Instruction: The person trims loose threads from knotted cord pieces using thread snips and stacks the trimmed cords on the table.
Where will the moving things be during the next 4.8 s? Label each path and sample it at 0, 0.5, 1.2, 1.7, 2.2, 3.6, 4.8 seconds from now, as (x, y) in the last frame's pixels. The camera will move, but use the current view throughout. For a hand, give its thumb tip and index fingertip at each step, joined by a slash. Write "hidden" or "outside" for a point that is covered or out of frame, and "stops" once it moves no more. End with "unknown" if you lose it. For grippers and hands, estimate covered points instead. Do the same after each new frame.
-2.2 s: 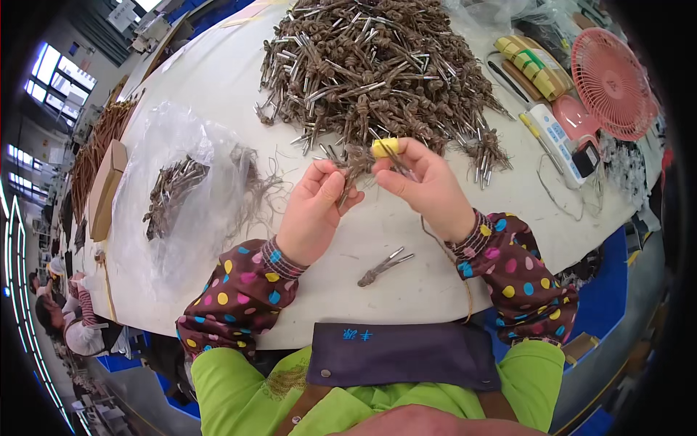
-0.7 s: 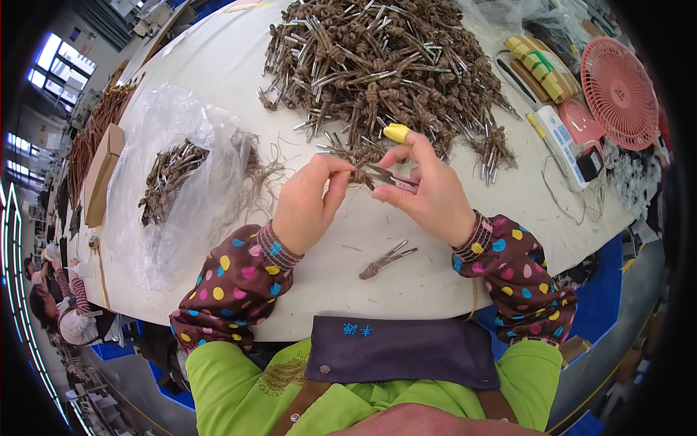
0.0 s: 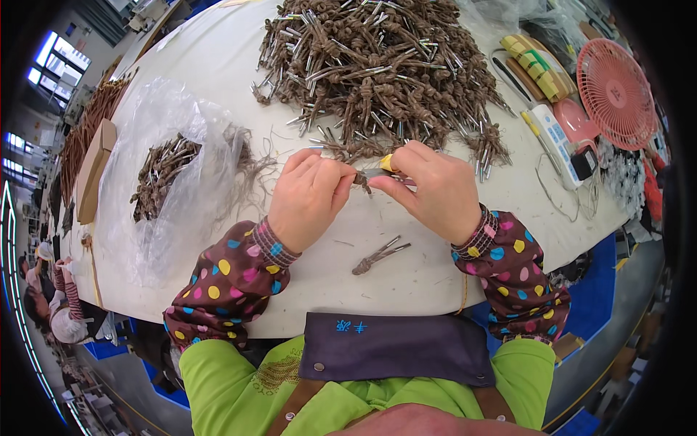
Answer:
thread snips: (378, 173) (377, 180) (394, 165) (394, 168) (381, 167) (372, 183) (381, 193)
knotted brown cord with metal tips: (362, 181) (361, 188) (372, 174) (364, 166) (362, 178) (362, 201) (360, 175)
left hand: (343, 174)/(345, 172) (348, 179)/(350, 180) (349, 172)/(340, 143) (340, 163)/(335, 140) (331, 159)/(338, 151) (342, 175)/(347, 173) (347, 179)/(356, 166)
right hand: (376, 183)/(400, 171) (375, 190)/(401, 180) (372, 173)/(374, 169) (372, 172)/(378, 164) (368, 180)/(366, 165) (375, 190)/(392, 173) (389, 184)/(387, 174)

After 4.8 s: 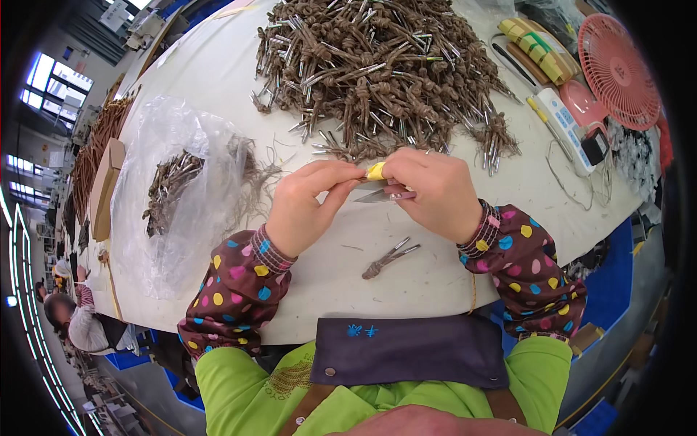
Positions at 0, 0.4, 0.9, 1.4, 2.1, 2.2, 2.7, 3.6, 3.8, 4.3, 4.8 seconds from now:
thread snips: (386, 195) (382, 205) (396, 175) (386, 177) (399, 160) (390, 172) (403, 164) (401, 168) (392, 177) (410, 154) (400, 165)
knotted brown cord with metal tips: (363, 178) (353, 218) (359, 190) (359, 171) (362, 172) (363, 175) (373, 174) (366, 191) (366, 189) (374, 174) (368, 184)
left hand: (351, 183)/(358, 169) (353, 193)/(356, 194) (348, 181)/(350, 184) (358, 194)/(350, 158) (351, 186)/(345, 162) (350, 186)/(344, 163) (357, 190)/(359, 172) (350, 185)/(357, 176) (355, 188)/(357, 176) (314, 159)/(317, 160) (350, 190)/(356, 178)
right hand: (394, 185)/(390, 176) (388, 195)/(384, 186) (388, 178)/(379, 149) (378, 183)/(377, 148) (391, 169)/(405, 124) (383, 185)/(396, 144) (385, 173)/(384, 147) (378, 178)/(379, 144) (377, 186)/(383, 144) (386, 161)/(393, 131) (380, 173)/(386, 138)

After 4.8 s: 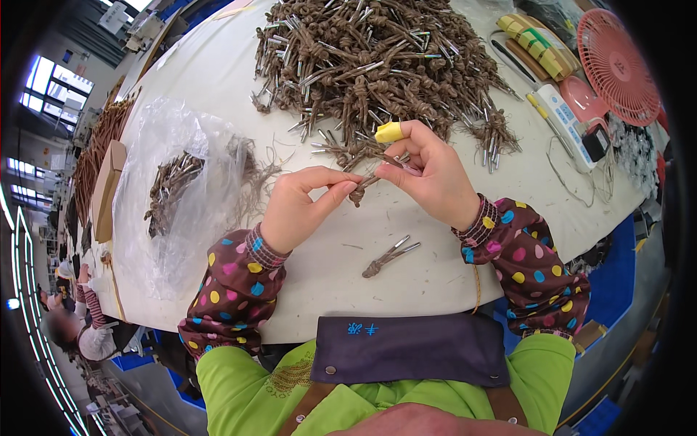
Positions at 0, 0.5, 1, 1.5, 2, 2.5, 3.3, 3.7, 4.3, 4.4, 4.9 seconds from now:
thread snips: (399, 163) (391, 175) (379, 189) (378, 196) (380, 191) (383, 191) (393, 163) (430, 125) (395, 164) (402, 161) (393, 141)
knotted brown cord with metal tips: (367, 183) (359, 206) (350, 184) (356, 193) (354, 186) (357, 185) (365, 172) (357, 159) (372, 187) stops
left hand: (349, 189)/(354, 177) (350, 194)/(353, 199) (343, 184)/(343, 182) (349, 187)/(352, 190) (346, 184)/(347, 184) (348, 184)/(351, 183) (360, 195)/(338, 135) (357, 189)/(330, 133) (371, 204)/(367, 182) (368, 201)/(364, 184) (337, 169)/(353, 177)
right hand: (378, 172)/(384, 137) (374, 188)/(377, 128) (367, 202)/(391, 185) (368, 209)/(387, 191) (368, 200)/(389, 188) (367, 203)/(384, 186) (388, 168)/(384, 145) (409, 126)/(419, 112) (373, 168)/(380, 142) (375, 166)/(381, 141) (378, 162)/(375, 145)

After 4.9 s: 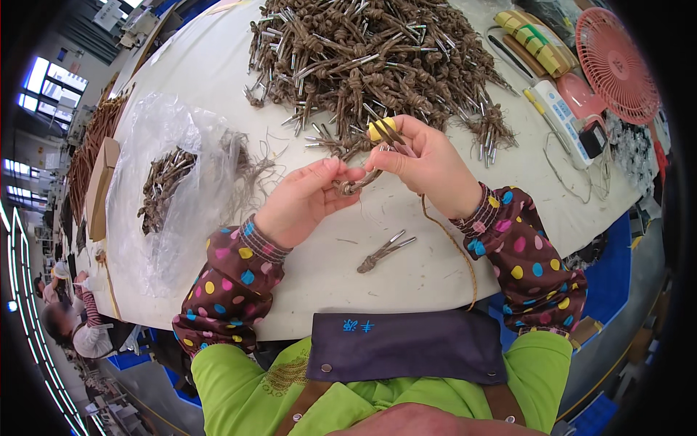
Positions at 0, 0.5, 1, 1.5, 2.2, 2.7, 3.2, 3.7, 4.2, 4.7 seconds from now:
thread snips: (389, 134) (383, 146) (395, 161) (387, 169) (374, 186) (376, 188) (402, 154) (385, 158) (372, 197) (366, 160)
knotted brown cord with metal tips: (366, 180) (373, 200) (372, 180) (370, 213) (333, 169) (341, 174) (343, 170) (384, 190) (371, 246) (371, 246)
knotted brown cord with metal tips: (345, 161) (345, 161) (345, 161) (345, 161) (345, 161) (345, 161) (345, 161) (345, 161) (344, 155) (350, 193)
left hand: (331, 162)/(348, 171) (352, 198)/(383, 223) (359, 196)/(363, 187) (359, 208)/(368, 213) (329, 172)/(335, 167) (337, 182)/(342, 177) (342, 184)/(349, 179) (263, 200)/(264, 189) (345, 162)/(341, 150) (337, 199)/(344, 191)
right hand: (374, 155)/(371, 139) (373, 168)/(364, 144) (372, 167)/(369, 137) (371, 184)/(355, 142) (363, 193)/(384, 180) (364, 193)/(383, 184) (375, 169)/(385, 152) (369, 167)/(371, 143) (365, 205)/(363, 180) (385, 166)/(381, 155)

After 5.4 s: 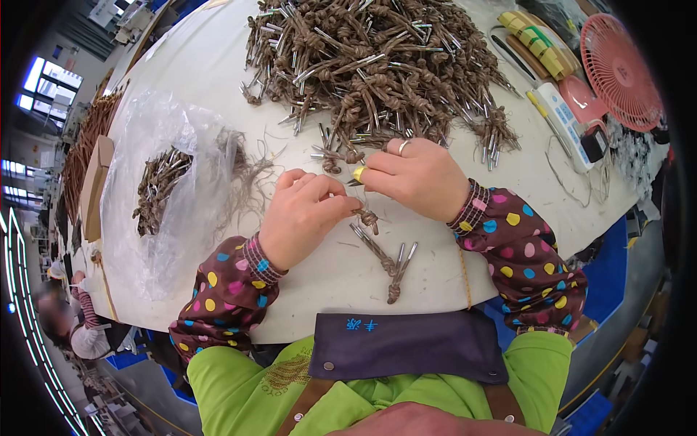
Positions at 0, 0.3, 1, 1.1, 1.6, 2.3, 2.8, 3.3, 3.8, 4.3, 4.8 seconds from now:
thread snips: (357, 182) (414, 147) (405, 150) (403, 151) (393, 159) (357, 177) (370, 184) (379, 160) (371, 167) (363, 179) (357, 184)
knotted brown cord with metal tips: (360, 213) (344, 191) (360, 161) (359, 162) (348, 171) (340, 183) (329, 174) (355, 171) (349, 182) (343, 185) (349, 189)
left hand: (346, 213)/(351, 207) (342, 192)/(348, 183) (282, 160)/(286, 144) (298, 166)/(300, 150) (321, 176)/(321, 167) (329, 178)/(327, 173) (317, 162)/(324, 161) (324, 181)/(337, 160) (319, 174)/(327, 169) (331, 182)/(331, 178) (336, 186)/(337, 182)
right hand: (381, 184)/(378, 173) (382, 160)/(387, 136) (377, 164)/(379, 149) (377, 165)/(379, 149) (366, 175)/(366, 159) (360, 190)/(379, 175) (357, 190)/(361, 159) (364, 176)/(366, 178) (361, 184)/(360, 188) (361, 190)/(381, 171) (363, 192)/(381, 179)

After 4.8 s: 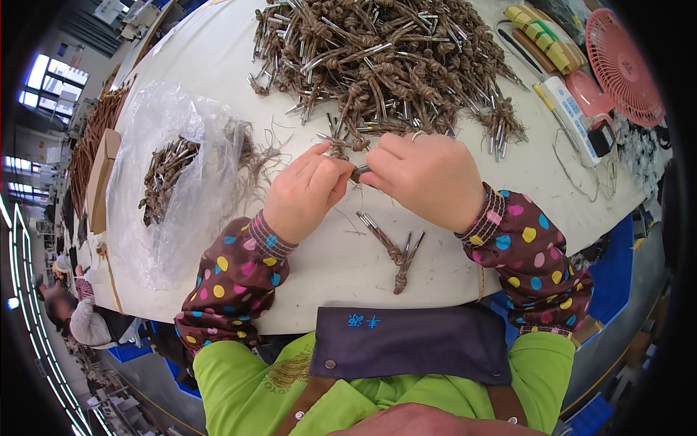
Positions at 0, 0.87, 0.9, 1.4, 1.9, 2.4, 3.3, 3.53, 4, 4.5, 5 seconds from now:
thread snips: (364, 170) (367, 171) (367, 171) (398, 148) (398, 145) (398, 144) (373, 178) (373, 180) (372, 183) (381, 147) (401, 137)
knotted brown cord with metal tips: (355, 174) (356, 175) (356, 175) (350, 157) (357, 167) (360, 167) (338, 169) (341, 170) (341, 171) (362, 191) (379, 185)
left hand: (343, 173)/(344, 168) (346, 171)/(345, 169) (346, 171)/(346, 169) (331, 156)/(332, 154) (353, 180)/(355, 158) (347, 173)/(352, 162) (336, 170)/(338, 167) (340, 172)/(341, 168) (341, 173)/(341, 170) (361, 190)/(361, 189) (354, 177)/(367, 150)
right hand: (370, 178)/(388, 165) (371, 180)/(389, 167) (371, 181)/(389, 168) (372, 160)/(379, 142) (373, 160)/(375, 151) (370, 157)/(373, 153) (367, 184)/(389, 176) (366, 183)/(391, 178) (365, 189)/(388, 180) (361, 159)/(365, 148) (375, 157)/(371, 144)

